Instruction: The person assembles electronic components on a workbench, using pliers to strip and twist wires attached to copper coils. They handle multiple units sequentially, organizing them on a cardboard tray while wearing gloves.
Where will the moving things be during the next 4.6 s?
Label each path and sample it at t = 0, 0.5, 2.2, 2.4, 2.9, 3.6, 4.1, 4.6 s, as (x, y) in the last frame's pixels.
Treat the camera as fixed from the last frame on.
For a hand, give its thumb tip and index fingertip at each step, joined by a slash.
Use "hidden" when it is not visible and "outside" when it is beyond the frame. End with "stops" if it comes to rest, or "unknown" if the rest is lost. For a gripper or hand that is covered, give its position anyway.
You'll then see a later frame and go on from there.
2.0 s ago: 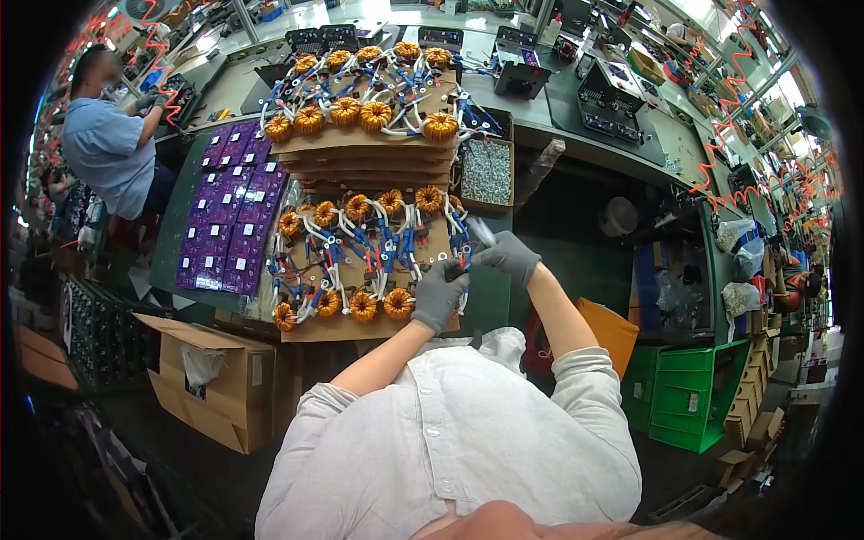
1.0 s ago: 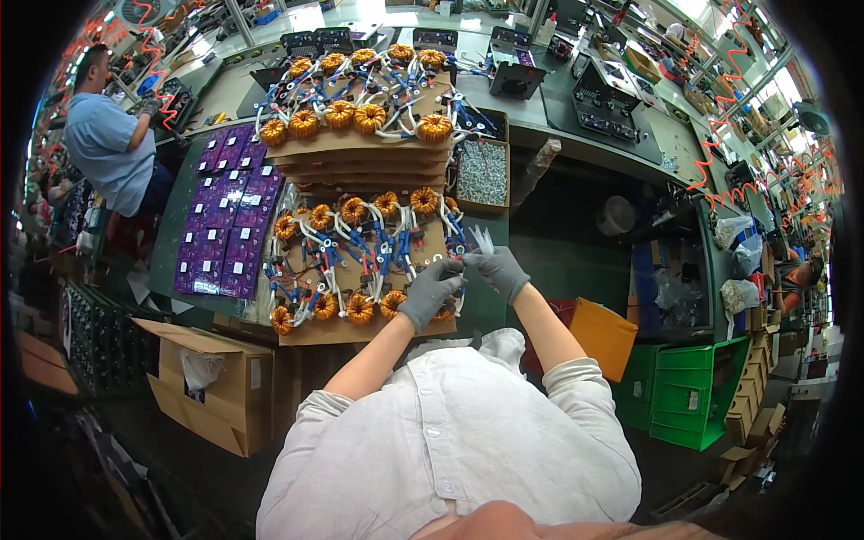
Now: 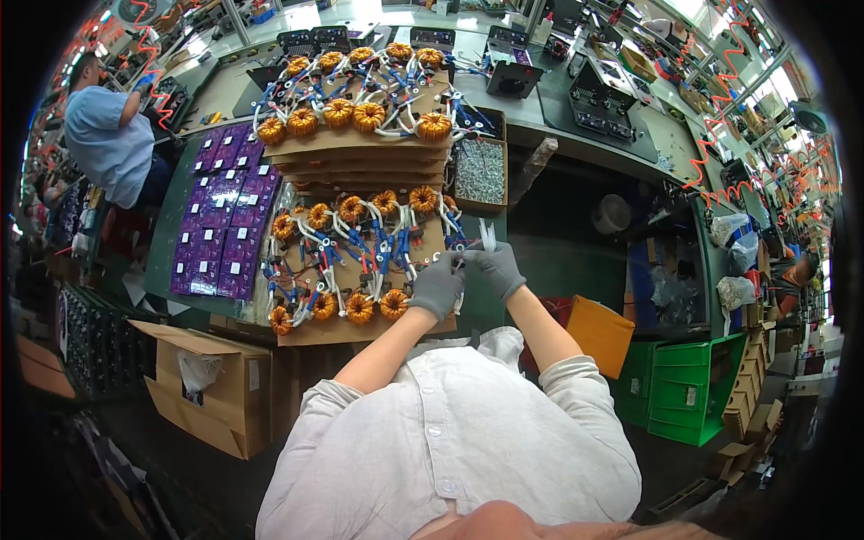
bundle of translucent white plastic sleeves: (487, 239) (471, 257) (478, 259) (476, 260) (474, 255) (467, 260) (462, 245) (470, 243)
left hand: (465, 270)/(453, 263) (440, 243)/(445, 240) (421, 281)/(417, 265) (424, 290)/(421, 259) (427, 286)/(421, 252) (421, 285)/(417, 252) (416, 276)/(405, 252) (430, 287)/(415, 273)
right hand: (465, 253)/(466, 250) (460, 274)/(459, 276) (463, 268)/(455, 278) (460, 269)/(450, 275) (457, 262)/(449, 271) (452, 264)/(446, 271) (446, 246)/(437, 255) (450, 264)/(452, 263)

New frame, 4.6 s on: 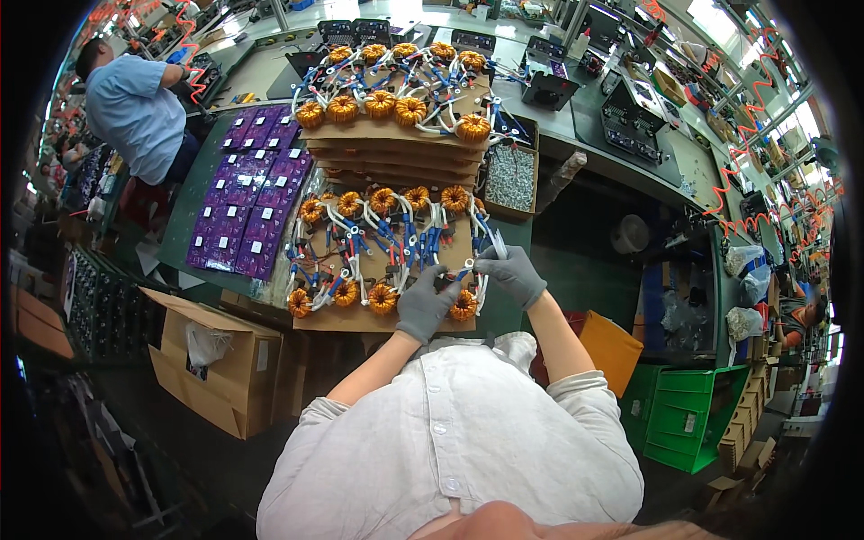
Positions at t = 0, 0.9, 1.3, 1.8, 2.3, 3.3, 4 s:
bundle of translucent white plastic sleeves: (497, 246) (466, 252) (455, 262) (466, 253) (471, 253) (478, 255) (476, 248)
right hand: (476, 264)/(477, 263) (456, 273)/(458, 275) (447, 282)/(450, 275) (450, 267)/(455, 275) (456, 264)/(454, 271) (461, 263)/(468, 273) (455, 263)/(456, 262)

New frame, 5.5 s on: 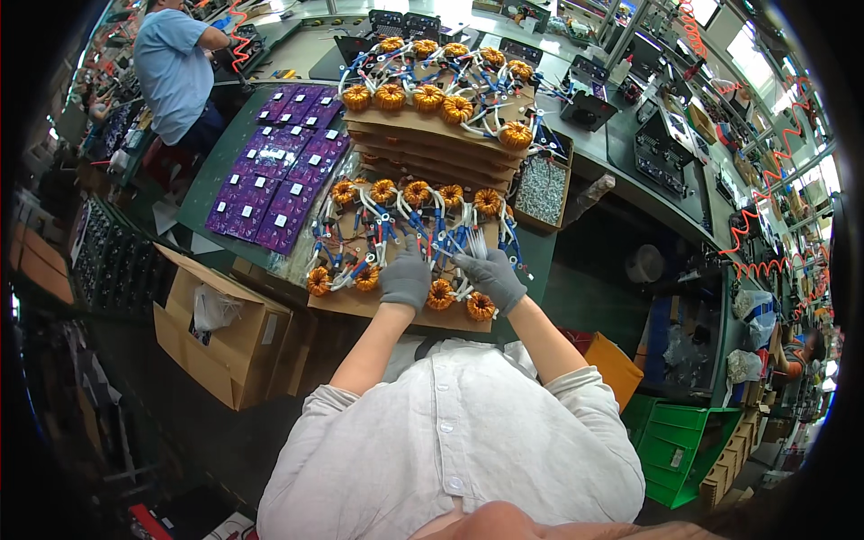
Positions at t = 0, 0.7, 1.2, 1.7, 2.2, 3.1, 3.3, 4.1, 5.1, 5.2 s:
bundle of translucent white plastic sleeves: (477, 246) (460, 221) (446, 208) (422, 229) (430, 235) (440, 225) (437, 225) (434, 241) stops
left hand: (422, 264)/(406, 237) (426, 260)/(416, 249) (428, 259)/(421, 249) (425, 262)/(419, 252) (417, 263)/(416, 269) (418, 257)/(416, 259) (421, 255)/(418, 256) (408, 224)/(416, 234) (391, 255)/(383, 237) (392, 260)/(384, 243)
right hand: (457, 256)/(459, 264) (447, 245)/(451, 242) (440, 239)/(447, 236) (424, 253)/(433, 246) (418, 258)/(428, 251) (425, 239)/(428, 243) (422, 242)/(426, 244) (425, 258)/(428, 260) (412, 244)/(412, 249) (414, 244)/(415, 248)

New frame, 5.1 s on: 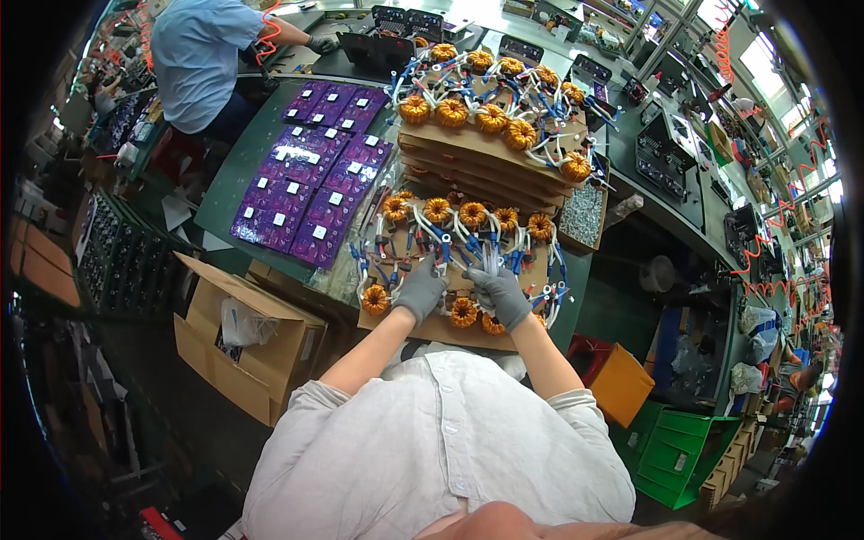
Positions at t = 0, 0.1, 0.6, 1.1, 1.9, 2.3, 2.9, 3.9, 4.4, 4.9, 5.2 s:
bundle of translucent white plastic sleeves: (491, 261) (492, 259) (502, 260) (480, 235) (463, 232) (465, 225) (443, 242) (460, 249) (468, 238) (464, 240) (461, 249)
left hand: (444, 276)/(433, 255) (446, 281)/(435, 262) (443, 278)/(435, 263) (455, 277)/(444, 272) (454, 276)/(445, 273) (454, 276)/(445, 277) (453, 277)/(446, 275) (446, 285)/(446, 286) (444, 275)/(444, 275) (442, 266)/(442, 269) (448, 269)/(447, 260)
right hand: (473, 270)/(470, 273) (472, 269)/(471, 271) (479, 268)/(479, 266) (468, 260)/(472, 257) (459, 258)/(464, 255) (462, 253)/(471, 251) (450, 269)/(458, 264) (443, 268)/(449, 263) (449, 254)/(455, 256) (448, 257)/(451, 258) (447, 264)/(448, 262)

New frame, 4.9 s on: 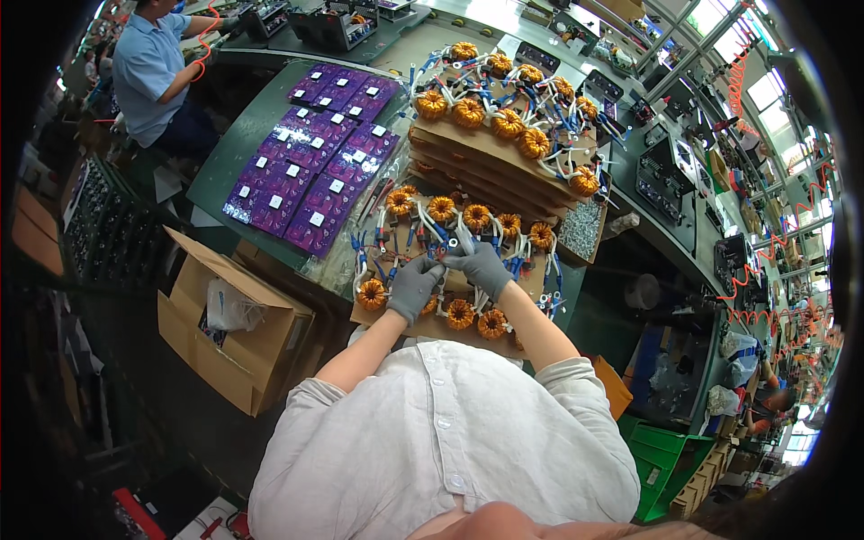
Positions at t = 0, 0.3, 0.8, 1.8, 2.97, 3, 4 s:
bundle of translucent white plastic sleeves: (466, 242) (461, 251) (458, 257) (445, 259) (428, 244) (427, 244) (418, 253)
left hand: (441, 266)/(441, 269) (446, 269)/(445, 260) (421, 239)/(428, 243) (399, 283)/(394, 264) (401, 278)/(397, 267) (403, 279)/(398, 266) (400, 282)/(398, 280)
right hand: (448, 257)/(450, 258) (446, 264)/(447, 262) (450, 270)/(439, 272) (428, 264)/(426, 270) (419, 265)/(425, 265) (417, 265)/(424, 265) (401, 274)/(408, 270)

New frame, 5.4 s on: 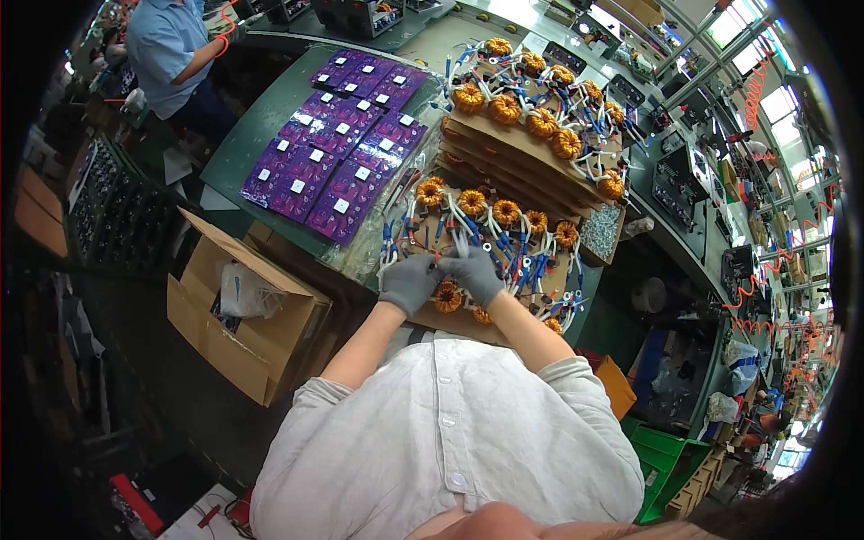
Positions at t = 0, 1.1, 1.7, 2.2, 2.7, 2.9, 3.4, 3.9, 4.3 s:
bundle of translucent white plastic sleeves: (460, 244) (468, 226) (456, 237) (449, 245) (478, 228) (474, 224) (474, 223) (477, 226) (467, 225)
left hand: (440, 272)/(433, 260) (427, 225)/(439, 216) (424, 229)/(441, 221) (431, 227)/(441, 217) (438, 224)/(445, 210) (437, 224)/(445, 209) (437, 224)/(444, 211) (435, 224)/(443, 212) (429, 215)/(434, 214)
right hand: (442, 258)/(443, 259) (455, 229)/(453, 228) (444, 241)/(447, 240) (440, 247)/(445, 244) (456, 227)/(458, 230) (452, 223)/(454, 224) (453, 222)/(454, 224) (452, 225)/(452, 228) (444, 222)/(446, 224)

